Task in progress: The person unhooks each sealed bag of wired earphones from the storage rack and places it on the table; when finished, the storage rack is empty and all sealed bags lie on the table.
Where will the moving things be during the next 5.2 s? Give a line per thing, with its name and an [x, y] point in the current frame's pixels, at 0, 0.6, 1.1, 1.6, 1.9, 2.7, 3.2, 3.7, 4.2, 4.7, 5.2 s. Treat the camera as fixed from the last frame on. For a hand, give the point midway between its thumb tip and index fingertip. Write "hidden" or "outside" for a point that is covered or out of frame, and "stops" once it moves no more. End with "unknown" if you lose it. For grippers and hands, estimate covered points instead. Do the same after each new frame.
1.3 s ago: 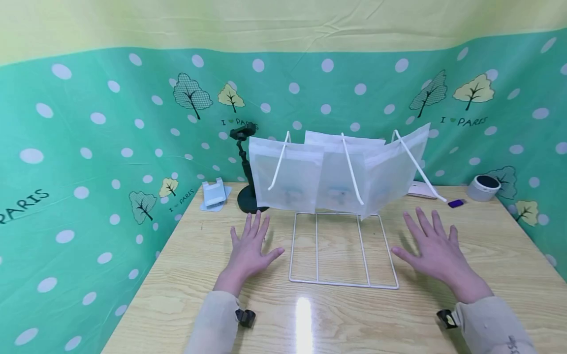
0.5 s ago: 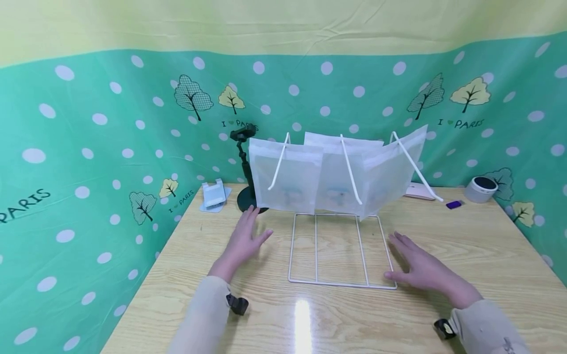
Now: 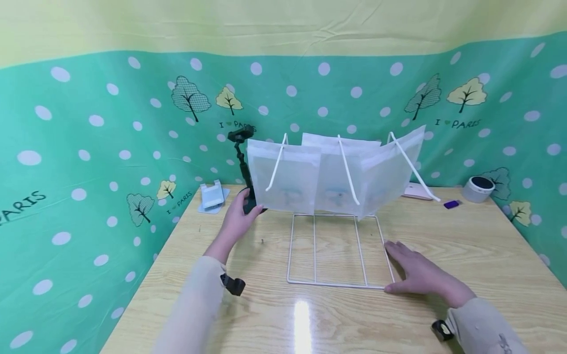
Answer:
white sealed earphone bag: [284, 178] [284, 178] [283, 178] [283, 179] [283, 180] [282, 187] [281, 194] [277, 208] [273, 227] [253, 224] [222, 222]
left hand: [250, 197] [251, 173] [252, 172] [255, 177] [254, 179] [250, 184] [248, 191] [240, 210] [228, 231] [188, 224] [173, 221]

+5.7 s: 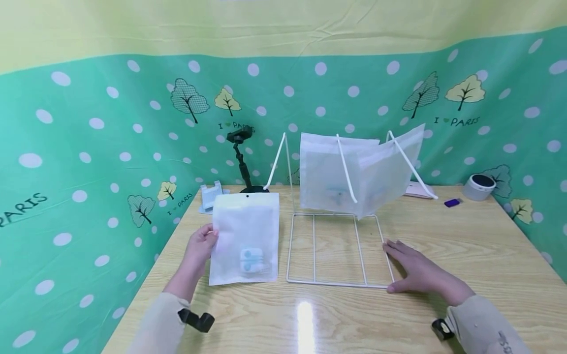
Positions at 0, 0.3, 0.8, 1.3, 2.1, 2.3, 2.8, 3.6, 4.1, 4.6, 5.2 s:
white sealed earphone bag: [245, 239] [253, 246] [257, 251] [249, 244] stops
left hand: [213, 229] [225, 232] [229, 237] [227, 239] [273, 204] [285, 191] [299, 174] [303, 179] [303, 179] [309, 185] [316, 192]

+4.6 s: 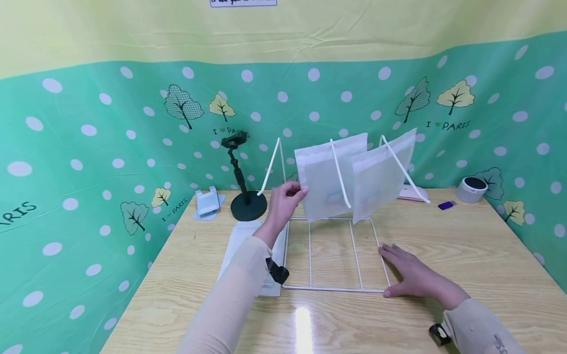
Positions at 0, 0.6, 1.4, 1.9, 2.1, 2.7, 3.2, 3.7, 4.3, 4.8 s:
white sealed earphone bag: [332, 179] [332, 180] [329, 183] [329, 183] [328, 184] [330, 186] [330, 190] [330, 199] [332, 217] [340, 240]
left hand: [304, 189] [311, 196] [298, 194] [293, 194] [294, 195] [304, 195] [307, 198] [304, 209] [300, 229] [298, 249]

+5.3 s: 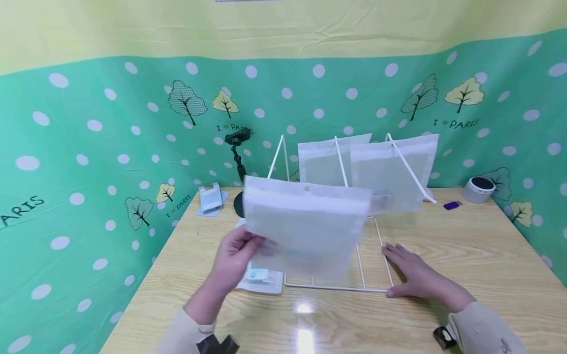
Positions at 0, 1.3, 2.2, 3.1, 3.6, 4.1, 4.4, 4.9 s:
white sealed earphone bag: [304, 229] [180, 246] [193, 257] stops
left hand: [260, 234] [153, 241] [164, 248] [187, 238] [246, 238] [287, 264] [290, 268] [290, 269]

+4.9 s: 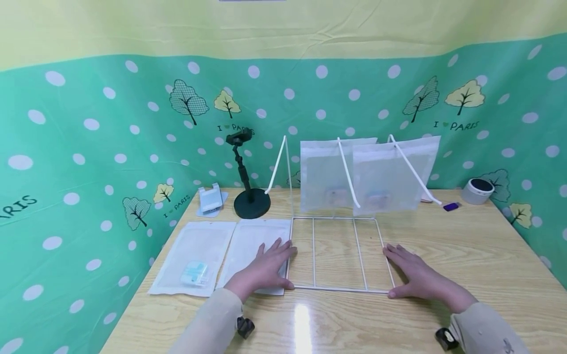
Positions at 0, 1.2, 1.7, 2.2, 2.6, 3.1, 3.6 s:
white sealed earphone bag: [392, 176] [392, 176] [392, 176] [391, 176] [394, 180] [398, 186] [402, 199]
right hand: [384, 274] [399, 235] [428, 186] [425, 176] [421, 180] [427, 187] [435, 198]

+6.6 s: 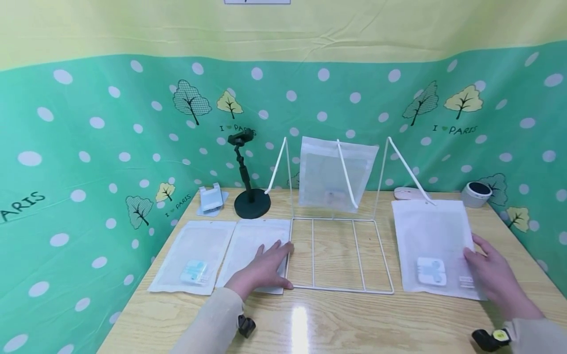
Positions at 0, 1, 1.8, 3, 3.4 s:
white sealed earphone bag: [438, 248] [427, 245] stops
right hand: [472, 239] [449, 250] [415, 218] [360, 177] [358, 177]

